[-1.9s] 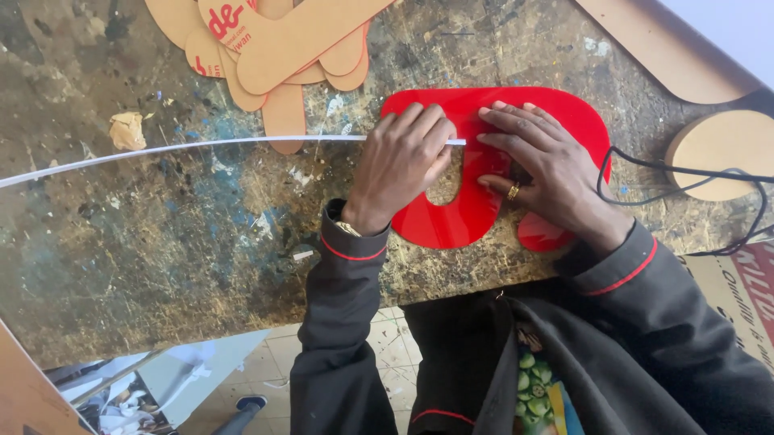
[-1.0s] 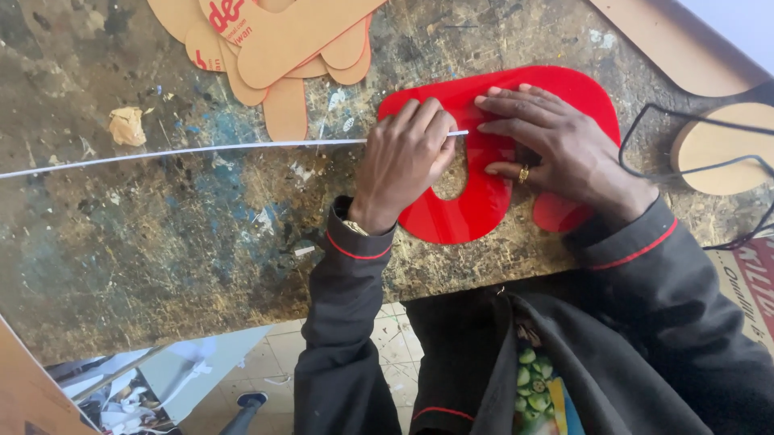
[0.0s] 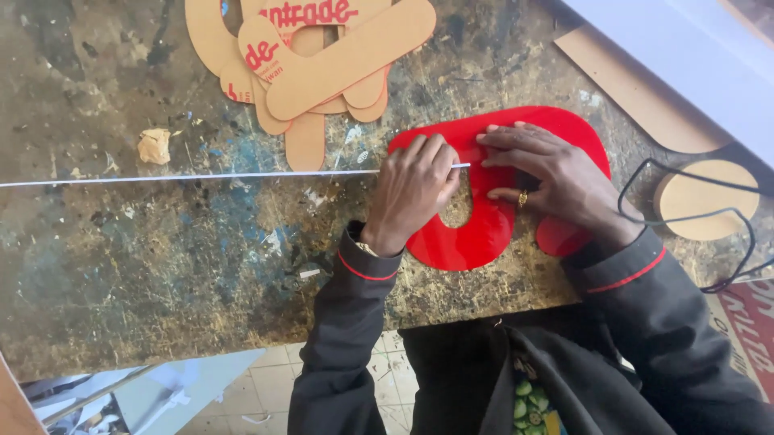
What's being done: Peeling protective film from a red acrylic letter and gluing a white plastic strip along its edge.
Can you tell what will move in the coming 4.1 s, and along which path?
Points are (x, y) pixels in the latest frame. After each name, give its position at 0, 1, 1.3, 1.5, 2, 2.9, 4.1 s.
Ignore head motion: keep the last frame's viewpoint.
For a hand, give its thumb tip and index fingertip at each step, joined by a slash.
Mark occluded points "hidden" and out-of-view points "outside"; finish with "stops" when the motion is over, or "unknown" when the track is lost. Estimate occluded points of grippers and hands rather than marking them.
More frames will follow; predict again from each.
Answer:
long white plastic strip: (212, 176) (212, 174) (219, 173) (222, 174) (223, 173) (223, 174) (228, 171)
left hand: (453, 166)/(445, 160) (451, 170)/(447, 160) (436, 179)/(436, 160) (441, 177)/(434, 164) (452, 168)/(438, 164) (451, 162)/(435, 168) (448, 155)/(435, 161)
right hand: (492, 200)/(482, 158) (458, 171)/(466, 160) (460, 171)/(469, 160) (462, 170)/(471, 160) (463, 167)/(468, 159) (489, 149)/(486, 141) outside

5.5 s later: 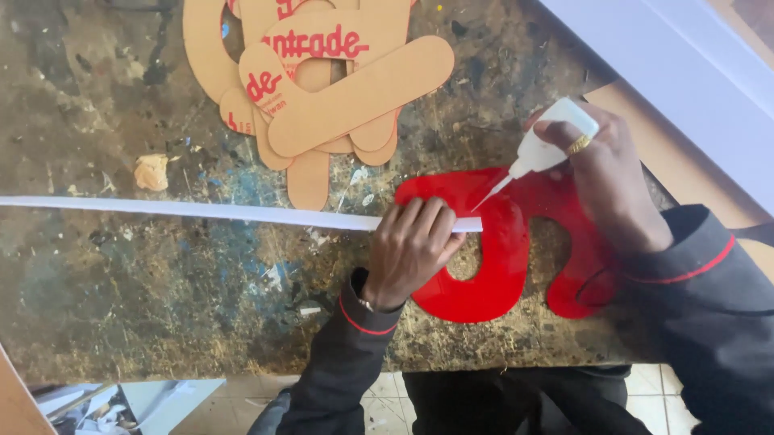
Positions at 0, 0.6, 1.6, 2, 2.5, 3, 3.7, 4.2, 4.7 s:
long white plastic strip: (224, 211) (244, 193) (239, 193) (240, 193) (239, 194) (233, 205) (148, 231) (161, 215) (149, 227)
small white glue bottle: (551, 138) (537, 150) (533, 155) (537, 158) (549, 153) (560, 139) (533, 102) (533, 109) (533, 109)
right hand: (543, 127)/(529, 134) (522, 148)/(517, 157) (513, 150)/(512, 157) (518, 152)/(514, 157) (530, 145)/(527, 153) (551, 128)/(539, 137) (559, 141)/(581, 86) unknown

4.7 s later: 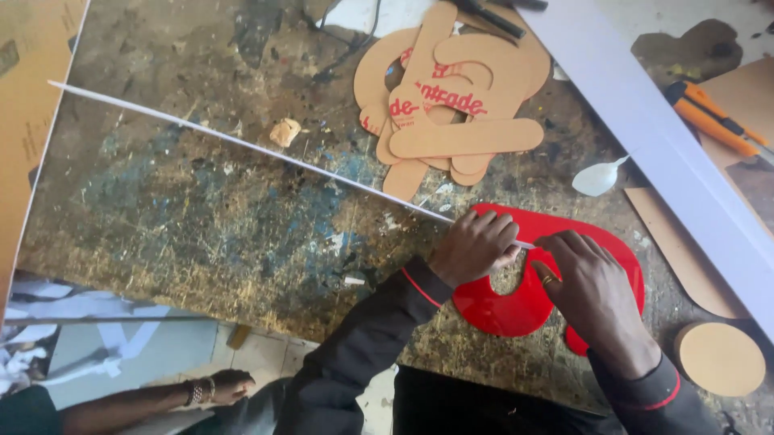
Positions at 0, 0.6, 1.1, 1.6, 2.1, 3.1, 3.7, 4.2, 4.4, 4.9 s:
long white plastic strip: (290, 160) (282, 159) (305, 171) (283, 160) (292, 158) (296, 163) (294, 164) (280, 161) (289, 164) (291, 162)
left hand: (517, 239)/(507, 239) (518, 244)/(508, 237) (514, 243)/(509, 236) (520, 248)/(512, 236) stops
right hand: (536, 268)/(541, 246) (533, 257)/(542, 260) (519, 257)/(521, 242) (527, 254)/(536, 254) stops

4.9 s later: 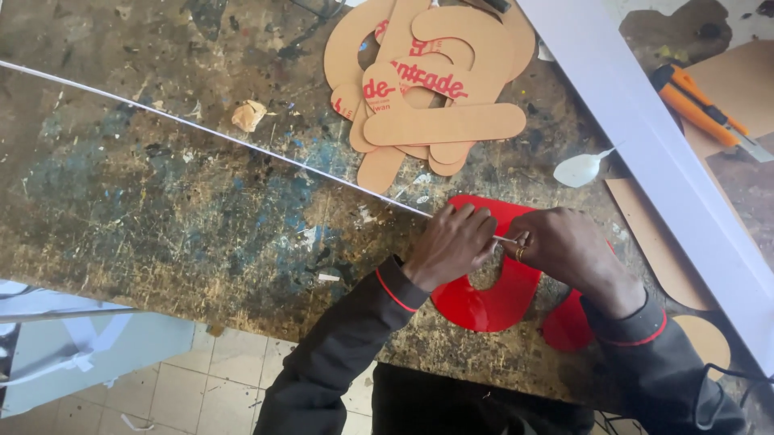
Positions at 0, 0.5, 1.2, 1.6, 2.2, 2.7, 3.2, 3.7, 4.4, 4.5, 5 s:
long white plastic strip: (250, 146) (257, 145) (264, 147) (269, 149) (274, 149) (284, 150) (298, 150) (325, 147) (340, 148) stops
small white glue bottle: (578, 169) (578, 169) (578, 169) (578, 169) (578, 169) (578, 169) (570, 168) (579, 189) (570, 198) (568, 198) (577, 197)
right hand: (505, 248)/(511, 240) (504, 250)/(514, 243) (534, 255)/(520, 244) (519, 253)/(512, 235) (528, 252)/(525, 237) (559, 200)/(593, 157) (567, 183)/(559, 164) (571, 187)/(560, 186) (555, 198)/(548, 194) (555, 198)/(547, 194) (565, 197)/(557, 195)

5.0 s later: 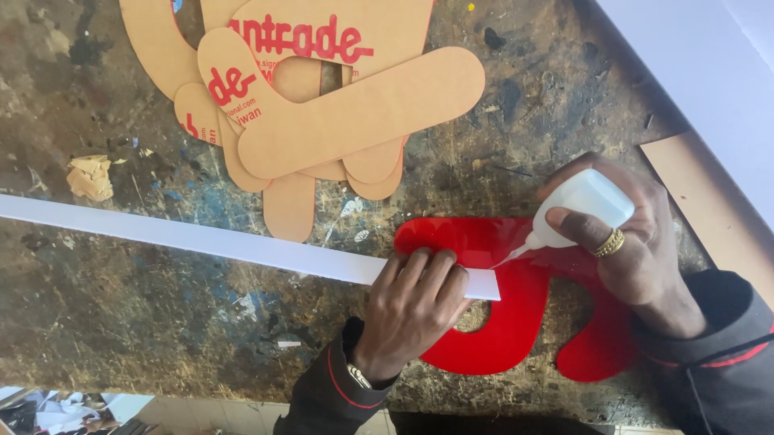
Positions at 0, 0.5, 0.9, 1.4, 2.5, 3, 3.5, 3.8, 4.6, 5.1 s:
long white plastic strip: (200, 239) (199, 241) (186, 246) (142, 265) (125, 276) (119, 293) (122, 291) (127, 293) stops
small white glue bottle: (580, 210) (565, 218) (585, 203) (557, 159) (557, 150) stops
left hand: (454, 269)/(454, 270) (454, 270)/(453, 272) (475, 277)/(457, 269) (466, 269)/(454, 266) (465, 264)/(454, 254) (468, 265)/(456, 253) (469, 266)/(454, 255) (467, 267)/(454, 258) stops
right hand: (559, 218)/(547, 201) (541, 224)/(531, 210) (582, 196)/(597, 177) (546, 177)/(593, 143) (494, 313)/(500, 289) (479, 322)/(483, 297) (480, 323)/(487, 302) (480, 321)/(491, 301) stops

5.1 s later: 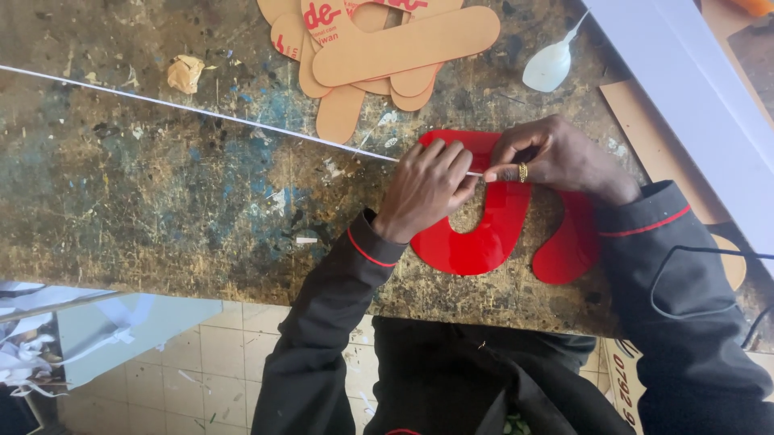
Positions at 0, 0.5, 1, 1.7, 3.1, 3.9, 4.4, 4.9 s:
long white plastic strip: (224, 117) (226, 117) (227, 116) (229, 118) (229, 129) (238, 125) (239, 125) (224, 126)
right hand: (482, 184)/(492, 179) (482, 180)/(492, 176) (483, 181)/(490, 175) (482, 180)/(489, 175) (485, 183)/(494, 179) (488, 180)/(495, 175) (486, 179)/(493, 175) (488, 163)/(497, 166)

